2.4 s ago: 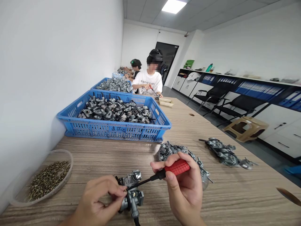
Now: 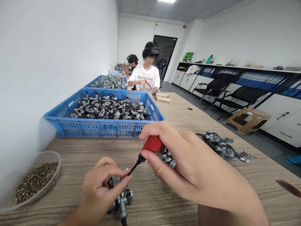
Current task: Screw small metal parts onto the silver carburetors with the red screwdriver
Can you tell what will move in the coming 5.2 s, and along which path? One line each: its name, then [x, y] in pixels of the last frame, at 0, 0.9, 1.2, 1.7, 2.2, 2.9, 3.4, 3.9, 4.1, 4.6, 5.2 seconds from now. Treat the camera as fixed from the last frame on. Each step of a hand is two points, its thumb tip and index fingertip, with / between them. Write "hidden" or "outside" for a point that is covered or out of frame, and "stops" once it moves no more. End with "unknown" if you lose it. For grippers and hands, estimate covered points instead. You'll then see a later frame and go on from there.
red-handled screwdriver: [146, 153] [152, 152] [152, 152] [150, 149] [144, 147] [141, 148] [140, 147] [140, 148] [140, 149] [141, 149] [145, 150]
small brass screw: [128, 175] [132, 179] [133, 180] [134, 179] [132, 176] [130, 176] [129, 176] [130, 176] [131, 176] [130, 178] [128, 176]
left hand: [127, 173]/[126, 174] [131, 176]/[130, 174] [130, 178]/[130, 173] [125, 172]/[131, 162] [125, 177]/[130, 166] [127, 177]/[130, 171] [126, 176]/[129, 171] stops
right hand: [145, 151]/[142, 144] [146, 151]/[147, 139] [147, 152]/[148, 141] [146, 146]/[145, 137] [139, 146]/[140, 138] [136, 147]/[137, 140] [135, 146]/[136, 139] [135, 146]/[136, 140] [135, 147]/[136, 140] [135, 148]/[136, 141] [137, 150]/[147, 148]

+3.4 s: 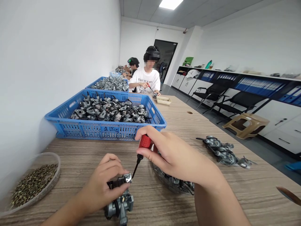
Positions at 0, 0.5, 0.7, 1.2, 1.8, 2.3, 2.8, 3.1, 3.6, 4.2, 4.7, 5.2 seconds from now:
red-handled screwdriver: [142, 151] [142, 153] [142, 153] [143, 153] [148, 155] [150, 154] [150, 152] [149, 154] [150, 155] [149, 157] stops
right hand: [138, 150]/[138, 142] [138, 151]/[138, 144] [137, 151]/[138, 144] [138, 153]/[138, 145] [140, 155]/[150, 153] [153, 155]/[149, 150] [153, 153]/[149, 144] [153, 155]/[147, 147] [152, 157]/[149, 149] [149, 156]/[148, 155] stops

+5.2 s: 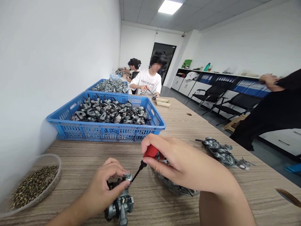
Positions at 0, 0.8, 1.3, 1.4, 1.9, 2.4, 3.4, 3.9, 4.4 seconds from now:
red-handled screwdriver: [146, 159] [146, 160] [144, 160] [143, 158] [144, 157] [146, 164] [147, 172] [149, 168] [147, 166]
left hand: [127, 179]/[127, 181] [126, 182]/[126, 182] [126, 186]/[127, 179] [125, 188]/[128, 180] [128, 191]/[129, 179] [124, 190]/[121, 181] [125, 191]/[121, 182] [125, 191]/[132, 178] [126, 190]/[135, 180]
right hand: [146, 158]/[146, 158] [146, 160]/[145, 159] [146, 161]/[137, 155] [142, 161]/[135, 153] [149, 160]/[144, 153] [145, 163]/[145, 159] [156, 177]/[146, 178] [157, 181]/[148, 164] [145, 173]/[147, 165]

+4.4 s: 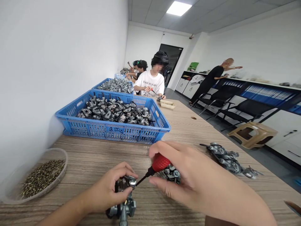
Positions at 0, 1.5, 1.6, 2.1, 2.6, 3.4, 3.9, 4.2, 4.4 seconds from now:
red-handled screwdriver: [154, 168] [155, 171] [154, 169] [154, 165] [155, 168] [154, 177] [156, 170] [155, 173] [155, 168]
left hand: [129, 190]/[139, 181] [129, 192]/[134, 181] [128, 192]/[133, 181] [129, 193]/[132, 180] [129, 192]/[133, 181] [129, 192]/[132, 185] stops
right hand: [152, 174]/[155, 167] [149, 169]/[155, 170] [152, 170]/[153, 166] [151, 163]/[151, 163] [149, 164]/[153, 166] [171, 181]/[161, 187] [155, 169]/[156, 170] [160, 174]/[158, 178] [149, 166]/[154, 163]

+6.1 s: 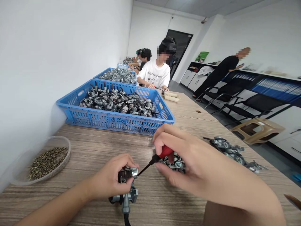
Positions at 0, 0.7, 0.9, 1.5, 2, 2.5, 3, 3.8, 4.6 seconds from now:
red-handled screwdriver: [159, 156] [161, 156] [160, 155] [159, 160] [158, 162] [161, 163] [161, 166] [161, 159] [162, 160]
right hand: [163, 159]/[163, 157] [165, 159]/[166, 156] [158, 153]/[159, 147] [158, 164]/[157, 153] [161, 158]/[154, 161] [167, 161]/[168, 167] [168, 167]/[165, 171] [160, 157]/[159, 156] [158, 159]/[161, 156]

